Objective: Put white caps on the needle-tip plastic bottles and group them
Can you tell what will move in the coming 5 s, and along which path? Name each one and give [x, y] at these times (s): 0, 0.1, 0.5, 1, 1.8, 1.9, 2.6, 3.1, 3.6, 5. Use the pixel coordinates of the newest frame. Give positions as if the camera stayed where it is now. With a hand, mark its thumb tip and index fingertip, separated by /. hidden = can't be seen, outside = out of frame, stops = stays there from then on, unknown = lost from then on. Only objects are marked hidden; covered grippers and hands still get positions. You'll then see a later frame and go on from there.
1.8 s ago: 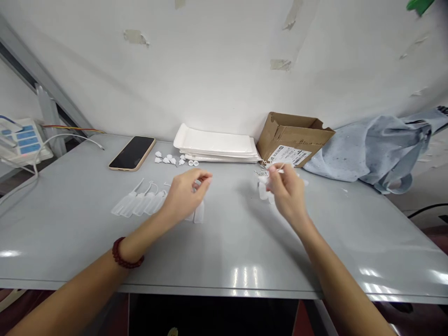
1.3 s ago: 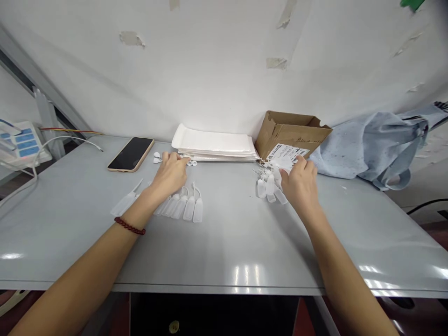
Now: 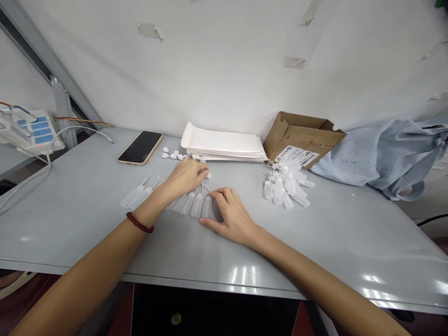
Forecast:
translucent needle-tip plastic bottle: [207, 207] [209, 207] [223, 197] [238, 190] [235, 191] stops
small white bottle cap: [209, 175] [207, 174] [205, 171] [225, 179] [230, 185] [231, 186] [233, 190] stops
left hand: [207, 171]/[208, 172] [209, 174]/[209, 171] [207, 171]/[208, 170] [228, 183]/[228, 176] [235, 186]/[233, 182] [235, 188]/[233, 182] [236, 191]/[234, 188] [234, 189]/[233, 186] [233, 191]/[231, 188] [234, 192]/[229, 199]
right hand: [202, 221]/[207, 198] [205, 221]/[210, 197] [222, 203]/[218, 191] [234, 195]/[231, 181] [231, 197]/[228, 189] [232, 196]/[227, 190] [234, 196]/[231, 192] [235, 195]/[231, 190] [230, 200]/[230, 193] [232, 201]/[236, 190]

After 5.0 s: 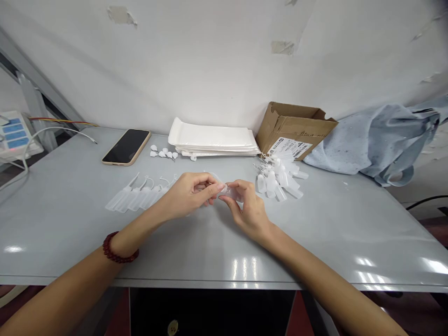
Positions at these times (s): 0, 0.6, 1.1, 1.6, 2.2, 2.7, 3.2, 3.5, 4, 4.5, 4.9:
translucent needle-tip plastic bottle: [226, 190] [228, 193] [228, 196] [226, 194] [232, 200] [237, 200] [246, 180] [291, 150] [284, 158] hidden hidden
small white bottle cap: [223, 188] [221, 189] [221, 193] [222, 192] [227, 195] [229, 196] [239, 176] [284, 145] hidden hidden hidden
small white bottle cap: hidden hidden hidden [194, 158] [194, 158] [194, 158] [194, 158] [194, 158] [198, 159] [202, 163] [197, 169]
left hand: [225, 188]/[221, 195] [223, 192]/[223, 193] [222, 193]/[220, 200] [222, 189]/[217, 201] [225, 194]/[222, 203] [227, 197]/[229, 201] [211, 180]/[215, 176] [186, 162]/[189, 161] [190, 164]/[200, 158] [195, 169]/[208, 162] [197, 170]/[207, 169]
right hand: [224, 197]/[227, 186] [223, 198]/[227, 187] [222, 198]/[230, 190] [226, 195]/[229, 192] [227, 184]/[233, 194] [228, 186]/[234, 201] [247, 167]/[248, 177] [286, 155]/[293, 149] [274, 162]/[277, 155] [177, 229]/[188, 195] [174, 225]/[191, 190]

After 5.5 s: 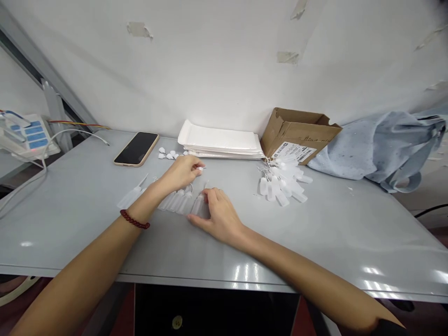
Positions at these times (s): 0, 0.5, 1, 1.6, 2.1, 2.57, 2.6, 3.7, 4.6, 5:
translucent needle-tip plastic bottle: [197, 203] [212, 195] [216, 192] [220, 192] [223, 191] [224, 193] [224, 192] [225, 191] [227, 191] [234, 191]
small white bottle cap: [200, 169] [210, 166] [216, 180] [225, 184] [222, 185] [223, 186] stops
left hand: [202, 170]/[205, 169] [212, 164]/[214, 161] [217, 181]/[216, 177] [225, 185]/[222, 181] [223, 186]/[223, 184] [223, 190]/[224, 186] [224, 189]/[224, 186] [223, 188]/[222, 190] [223, 186]/[221, 193] [224, 182]/[221, 192]
right hand: [189, 216]/[200, 197] [208, 203]/[210, 186] [206, 203]/[213, 187] [227, 194]/[223, 185] [222, 196]/[221, 187] [221, 196]/[222, 186] [221, 196]/[222, 186] [223, 193]/[224, 187] stops

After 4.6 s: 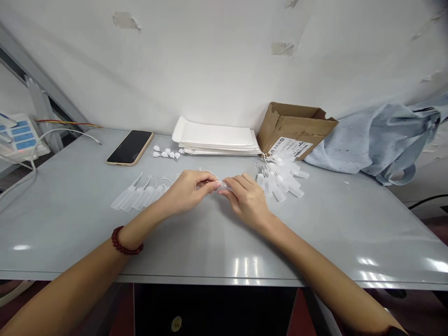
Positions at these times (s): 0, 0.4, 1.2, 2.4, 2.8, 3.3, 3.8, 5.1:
translucent needle-tip plastic bottle: [223, 188] [230, 188] [225, 186] [287, 157] hidden hidden hidden hidden
translucent needle-tip plastic bottle: [179, 206] [179, 206] [179, 206] [179, 206] [179, 206] [180, 199] [221, 183] [227, 186]
small white bottle cap: hidden hidden hidden hidden hidden [181, 165] [187, 167] [222, 176]
left hand: [219, 183]/[218, 190] [220, 180]/[218, 189] [222, 186]/[219, 196] [168, 164]/[182, 156] [175, 164]/[186, 163] [178, 166]/[183, 166] [185, 171]/[186, 168] [224, 180]/[224, 174]
right hand: [220, 189]/[222, 186] [221, 187]/[219, 187] [224, 183]/[224, 197] [280, 152]/[284, 152] [214, 192]/[214, 186] [174, 215]/[185, 190] [226, 195]/[226, 173] [224, 192]/[224, 179]

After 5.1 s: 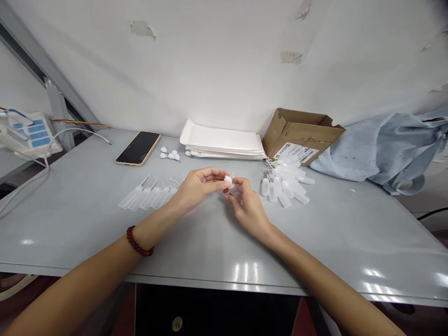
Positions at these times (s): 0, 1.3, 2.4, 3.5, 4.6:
small white bottle cap: [228, 179] [226, 191] [227, 191] hidden [229, 192]
left hand: [230, 183]/[230, 177] [228, 193]/[225, 191] [229, 189]/[213, 205] [228, 192]/[217, 209] [230, 191]/[221, 206]
right hand: [229, 195]/[230, 183] [222, 203]/[225, 197] [234, 199]/[224, 193] stops

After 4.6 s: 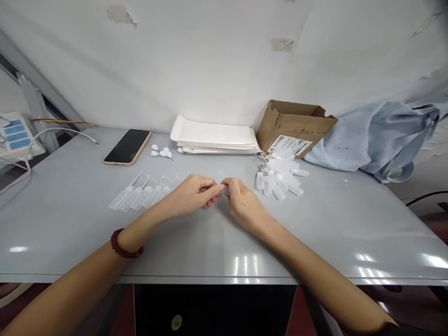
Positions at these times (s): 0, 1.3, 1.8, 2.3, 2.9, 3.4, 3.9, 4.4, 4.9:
translucent needle-tip plastic bottle: [225, 189] [227, 193] [233, 196] [230, 198] [234, 202] [281, 152] [291, 155] hidden hidden
small white bottle cap: [223, 188] [223, 192] [226, 194] [225, 196] [226, 199] [273, 146] hidden hidden hidden
left hand: [224, 187]/[216, 202] [227, 193]/[218, 205] [226, 197]/[227, 202] [228, 198]/[217, 211] [227, 202]/[225, 207] [196, 165]/[198, 167] [156, 154]/[166, 151] [161, 166]/[176, 159] [169, 163]/[176, 162]
right hand: [229, 192]/[220, 189] [232, 191]/[231, 167] [235, 189]/[227, 182] [233, 185]/[225, 181] [227, 196]/[227, 197] [280, 148]/[282, 148] [284, 152]/[286, 149] [250, 170]/[246, 167] [216, 191]/[211, 188]

